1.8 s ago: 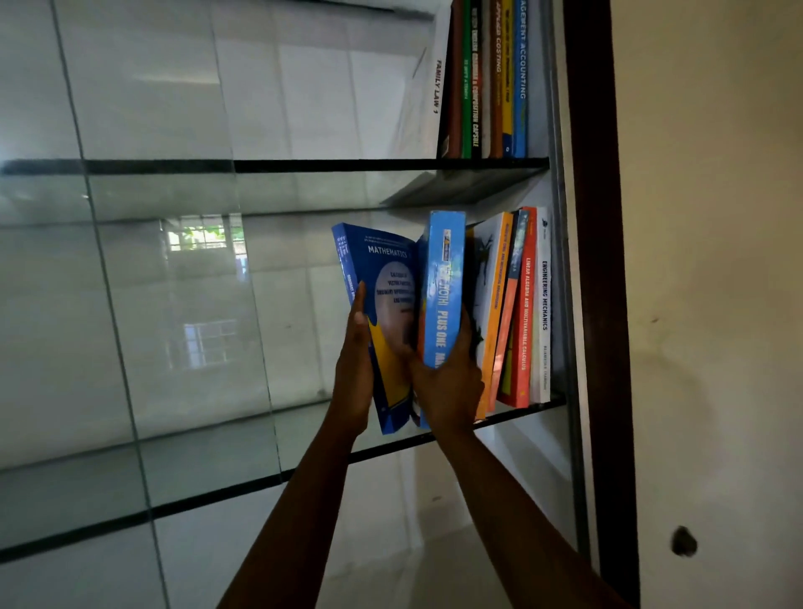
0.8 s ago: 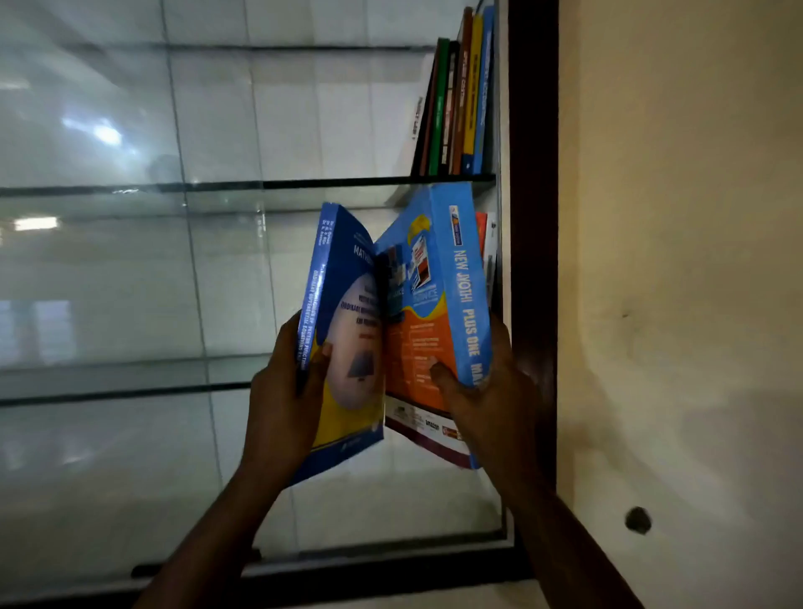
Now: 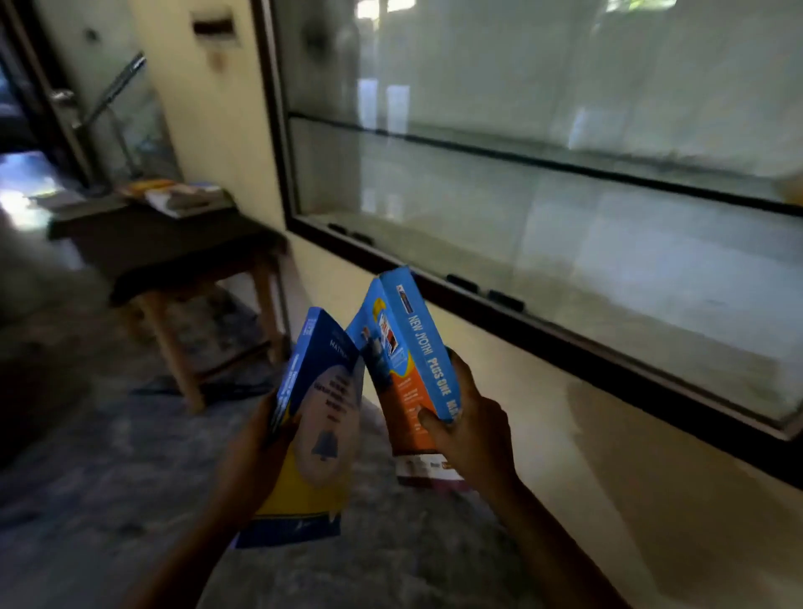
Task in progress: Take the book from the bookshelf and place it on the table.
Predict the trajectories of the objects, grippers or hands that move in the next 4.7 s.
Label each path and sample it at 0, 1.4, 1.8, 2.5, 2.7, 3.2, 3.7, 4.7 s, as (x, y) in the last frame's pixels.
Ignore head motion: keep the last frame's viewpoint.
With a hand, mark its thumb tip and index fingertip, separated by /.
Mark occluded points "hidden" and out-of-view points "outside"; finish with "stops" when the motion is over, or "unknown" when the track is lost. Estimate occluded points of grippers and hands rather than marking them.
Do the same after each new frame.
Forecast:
blue and yellow Mathematics II book: (314, 429) outside outside outside outside outside outside outside
light blue Plus One Mathematics book: (408, 374) outside outside (2, 150) (16, 166) (4, 171) (5, 169) outside
left hand: (280, 421)/(271, 392) outside outside outside outside outside outside outside
right hand: (396, 404)/(435, 337) outside outside/(2, 161) (29, 169)/(23, 149) (19, 186)/(25, 171) (37, 197)/(52, 206) (37, 190)/(51, 202) outside

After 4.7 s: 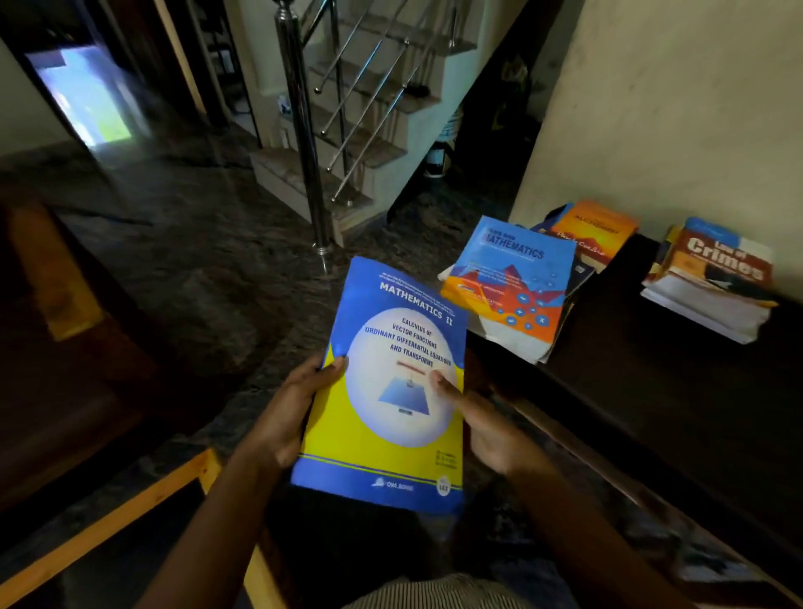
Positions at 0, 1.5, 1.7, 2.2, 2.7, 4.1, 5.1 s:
blue and yellow Mathematics II book: (391, 383) (515, 273) (520, 267) hidden hidden hidden hidden
left hand: (349, 365)/(365, 350) (486, 228)/(489, 236) (504, 248)/(504, 237) outside outside unknown
right hand: (429, 378)/(425, 361) (560, 278)/(567, 286) (589, 322)/(590, 319) outside unknown

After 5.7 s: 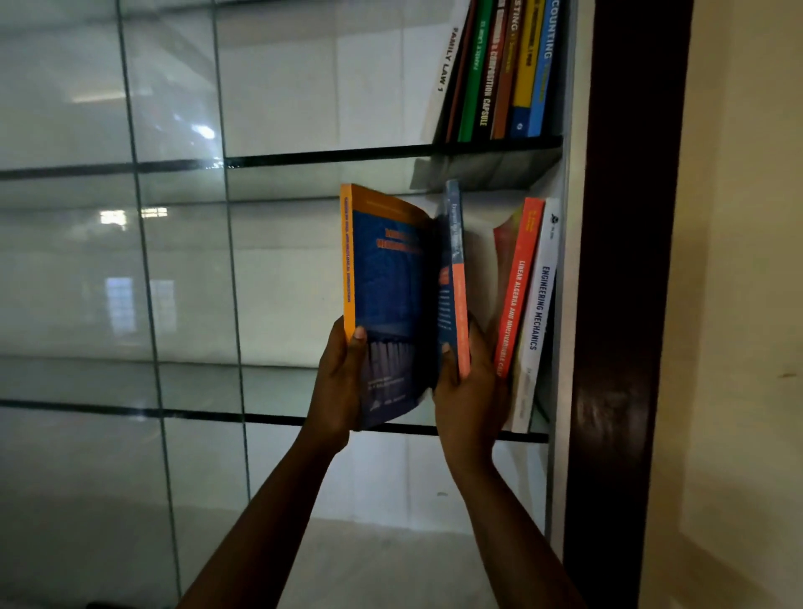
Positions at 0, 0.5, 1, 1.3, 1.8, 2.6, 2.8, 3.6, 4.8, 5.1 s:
blue book with orange spine: (386, 304) (214, 360) outside hidden hidden hidden hidden hidden hidden hidden
dark blue and coral Engineering Physics book: (454, 283) (287, 310) hidden hidden hidden hidden hidden outside outside hidden
left hand: (359, 327)/(373, 310) (168, 385)/(181, 365) unknown
right hand: (442, 350)/(466, 313) (339, 410)/(342, 335) outside unknown

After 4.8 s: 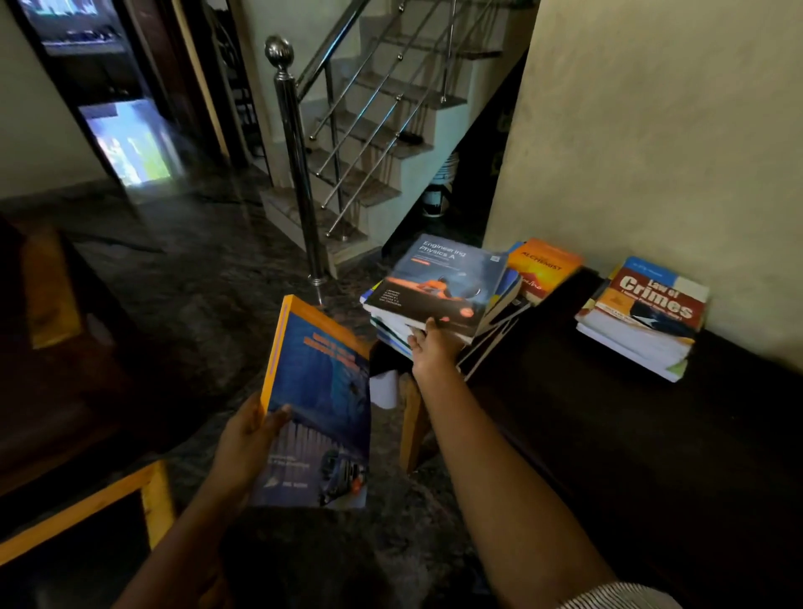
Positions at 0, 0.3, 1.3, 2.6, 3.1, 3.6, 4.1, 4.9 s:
blue book with orange spine: (316, 404) (310, 402) (441, 290) hidden hidden hidden hidden hidden
dark blue and coral Engineering Physics book: (442, 284) (416, 293) (416, 293) hidden hidden hidden hidden hidden
left hand: (288, 407)/(291, 402) (269, 405)/(276, 399) (414, 233)/(427, 262) outside unknown
right hand: (424, 319)/(426, 315) (395, 365)/(392, 371) (486, 289)/(493, 289) outside unknown

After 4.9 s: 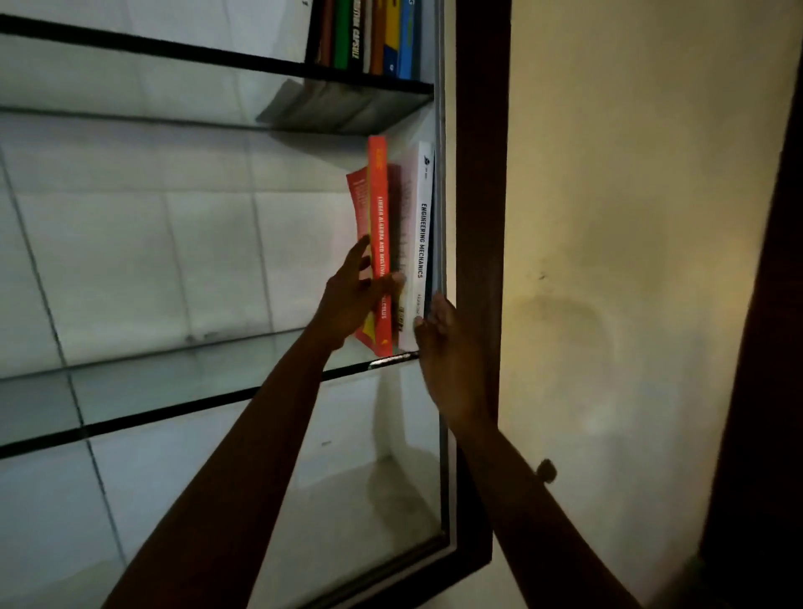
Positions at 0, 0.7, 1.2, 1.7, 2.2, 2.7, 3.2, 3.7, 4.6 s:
red and yellow Mathematics I book: (375, 245) (351, 247) (330, 261) hidden hidden hidden hidden hidden hidden
Engineering Mechanics book with white spine: (418, 245) (382, 227) (362, 235) hidden hidden hidden hidden hidden hidden
left hand: (397, 270)/(373, 236) (344, 252)/(342, 240) (302, 278)/(298, 238) unknown
right hand: (413, 317)/(427, 294) (371, 285)/(397, 258) (369, 315)/(385, 268) outside unknown

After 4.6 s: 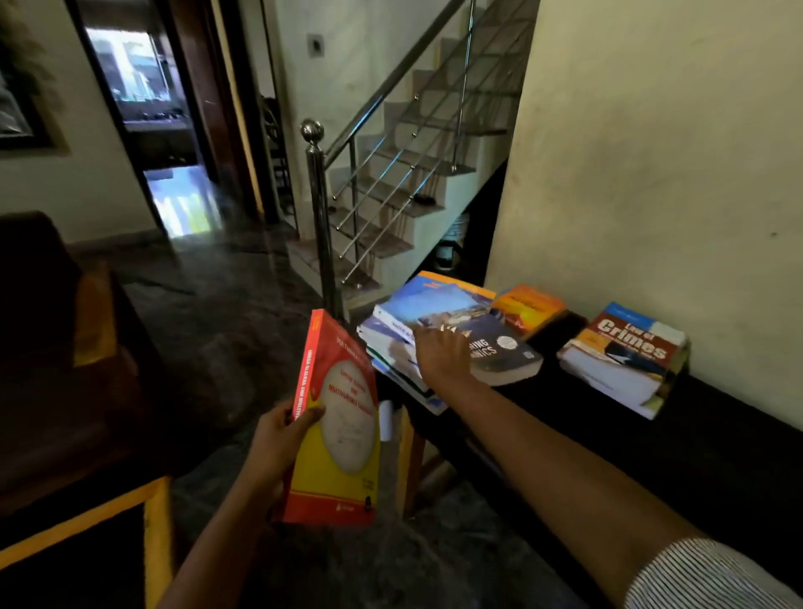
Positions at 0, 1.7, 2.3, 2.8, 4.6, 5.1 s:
red and yellow Mathematics I book: (336, 421) (279, 419) (324, 384) (398, 291) hidden hidden
Engineering Mechanics book with white spine: (454, 326) (357, 298) (322, 289) (322, 289) hidden hidden
left hand: (319, 408)/(320, 400) (260, 404)/(264, 398) (283, 360)/(304, 362) (358, 258)/(367, 275) outside unknown
right hand: (428, 367)/(428, 372) (351, 333)/(360, 342) (372, 374)/(379, 366) (438, 288)/(447, 298) unknown

